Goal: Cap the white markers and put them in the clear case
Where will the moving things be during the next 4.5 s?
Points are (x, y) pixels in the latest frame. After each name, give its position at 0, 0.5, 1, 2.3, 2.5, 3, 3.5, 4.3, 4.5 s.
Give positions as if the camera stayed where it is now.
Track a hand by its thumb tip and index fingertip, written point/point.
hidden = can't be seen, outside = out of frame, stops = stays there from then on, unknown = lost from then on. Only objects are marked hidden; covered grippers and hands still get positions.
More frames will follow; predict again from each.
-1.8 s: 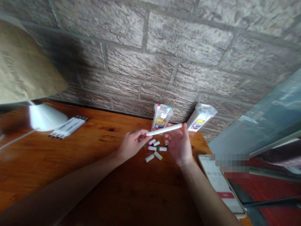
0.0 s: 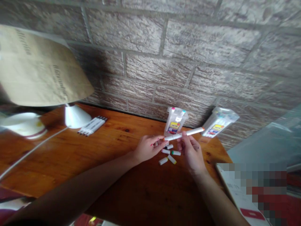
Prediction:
white marker with orange caps: (184, 134) (184, 136) (184, 135) (186, 137) (185, 137) (186, 139) (186, 137) (182, 131) (196, 120)
left hand: (166, 142)/(166, 140) (167, 145)/(166, 140) (166, 143)/(167, 138) (167, 144)/(168, 137) (166, 143)/(168, 138) (167, 144)/(168, 139) (166, 142)/(167, 136) (157, 129)/(158, 122) (156, 129)/(158, 123)
right hand: (182, 132)/(177, 140) (178, 134)/(175, 141) (178, 133)/(175, 137) (181, 135)/(176, 136) (180, 135)/(175, 136) (182, 134)/(176, 137) (188, 132)/(179, 135) (179, 137)/(174, 137) (190, 126)/(191, 120)

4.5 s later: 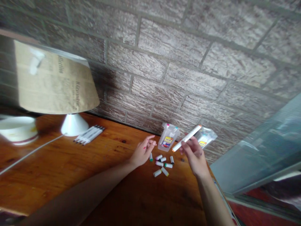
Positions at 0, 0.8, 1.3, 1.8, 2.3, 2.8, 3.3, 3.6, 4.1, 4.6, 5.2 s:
white marker with orange caps: (187, 137) (196, 126) (183, 131) (179, 133) (177, 134) stops
left hand: (154, 142)/(155, 137) (156, 144)/(157, 141) (155, 143)/(156, 142) (155, 144)/(157, 142) (155, 144)/(156, 143) (155, 145)/(157, 144) (155, 146)/(157, 145) (156, 146)/(157, 146) (157, 148)/(157, 148) (157, 149)/(157, 151) (158, 149)/(156, 152)
right hand: (182, 142)/(183, 137) (181, 121)/(181, 121) (175, 125)/(175, 125) (174, 129)/(173, 126) (174, 129)/(173, 128) (175, 127)/(171, 126) (176, 126)/(173, 126) (177, 124)/(174, 125) (179, 122)/(178, 127) (175, 129)/(174, 126) (175, 137)/(174, 139)

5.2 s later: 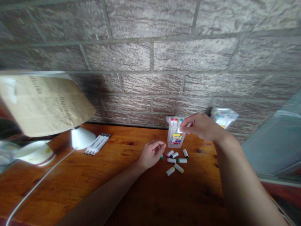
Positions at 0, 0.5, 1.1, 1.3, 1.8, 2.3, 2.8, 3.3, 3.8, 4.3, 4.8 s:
right hand: (182, 128)/(181, 130) (181, 128)/(181, 129) (171, 124)/(175, 120) (172, 124)/(173, 122) (176, 114)/(177, 118) (179, 116)/(175, 114) (175, 120)/(171, 121) (174, 121)/(172, 124) (173, 122)/(169, 124) (173, 123)/(168, 124) (175, 121)/(170, 121)

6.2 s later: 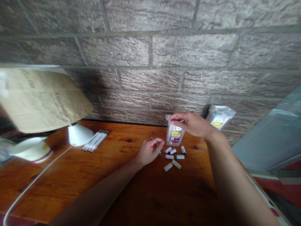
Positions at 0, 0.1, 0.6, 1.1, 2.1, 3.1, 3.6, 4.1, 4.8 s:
right hand: (172, 122)/(169, 123) (173, 122)/(169, 124) (174, 120)/(169, 123) (173, 123)/(169, 126) (175, 124)/(170, 123) (174, 121)/(169, 121) (173, 123)/(169, 123) (176, 122)/(170, 122) (175, 116)/(174, 119)

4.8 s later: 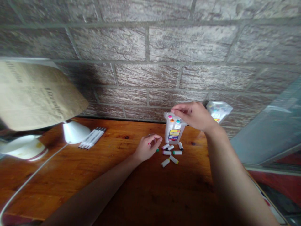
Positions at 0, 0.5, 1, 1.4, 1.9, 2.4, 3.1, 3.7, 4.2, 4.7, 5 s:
white marker with orange caps: (171, 129) (171, 129) (171, 129) (171, 129) (171, 129) (171, 129) (171, 129) (171, 129) (171, 129) (176, 126) (179, 125)
uncapped white marker: (96, 139) (96, 139) (119, 140) (139, 141) (165, 150) (164, 149) (153, 139) (156, 141) (154, 139) (153, 142) (154, 142)
left hand: (162, 140)/(162, 142) (155, 134)/(154, 137) unknown
right hand: (173, 112)/(171, 115) (170, 115)/(182, 133) (177, 137)/(186, 153) (165, 143)/(169, 155) (157, 153)/(160, 162) (156, 155)/(155, 161) (186, 127)/(188, 137) (194, 126)/(195, 138) unknown

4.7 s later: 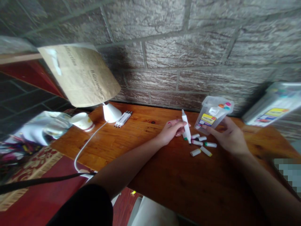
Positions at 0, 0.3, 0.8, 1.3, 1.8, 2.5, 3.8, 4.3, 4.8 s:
uncapped white marker: (186, 126) (187, 127) (187, 127) (188, 128) (188, 130) (194, 130) (211, 124) stops
bunch of uncapped white markers: (123, 119) (123, 119) (123, 119) (123, 119) (123, 119) (123, 119) (128, 120) (172, 139) (180, 142)
left hand: (188, 122)/(190, 127) (188, 123)/(190, 128) (189, 122)/(190, 127) (190, 124)/(190, 129) (191, 125)/(190, 131) (193, 127)/(190, 131) (134, 117)/(128, 118) (178, 138)/(170, 138) (179, 120)/(177, 123)

